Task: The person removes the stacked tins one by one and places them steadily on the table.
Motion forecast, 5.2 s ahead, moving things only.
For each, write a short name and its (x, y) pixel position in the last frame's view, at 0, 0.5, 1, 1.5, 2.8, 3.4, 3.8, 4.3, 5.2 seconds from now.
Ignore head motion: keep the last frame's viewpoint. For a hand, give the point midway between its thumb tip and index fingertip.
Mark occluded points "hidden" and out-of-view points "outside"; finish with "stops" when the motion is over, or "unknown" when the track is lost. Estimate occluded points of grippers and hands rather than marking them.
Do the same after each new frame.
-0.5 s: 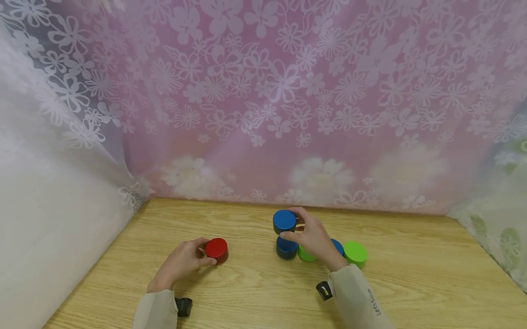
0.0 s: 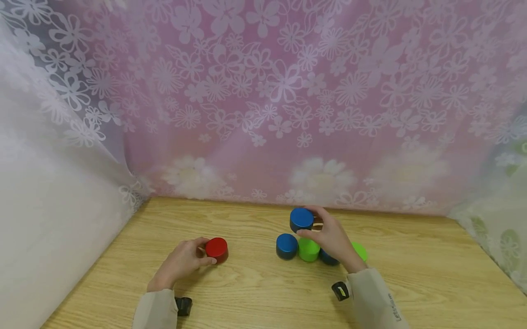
blue round tin: (301, 219) (314, 223) (327, 225) (341, 226) (371, 239) (380, 247) (381, 250) (380, 257) (379, 262)
right hand: (306, 219) (318, 222) (331, 223) (344, 224) (374, 238) (383, 246) (386, 249) (383, 255) (383, 259)

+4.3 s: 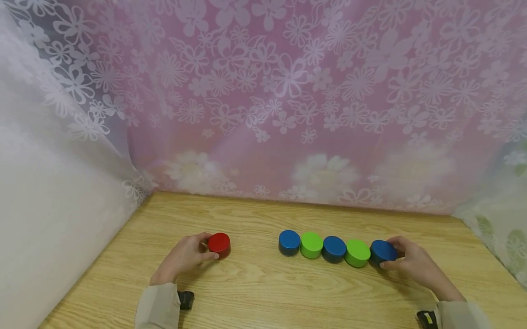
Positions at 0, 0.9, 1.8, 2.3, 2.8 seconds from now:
red round tin: (219, 245) (219, 245) (219, 245) (225, 244) (245, 243)
left hand: (223, 248) (223, 247) (223, 248) (230, 246) (248, 244)
right hand: (386, 251) (385, 255) (395, 245) stops

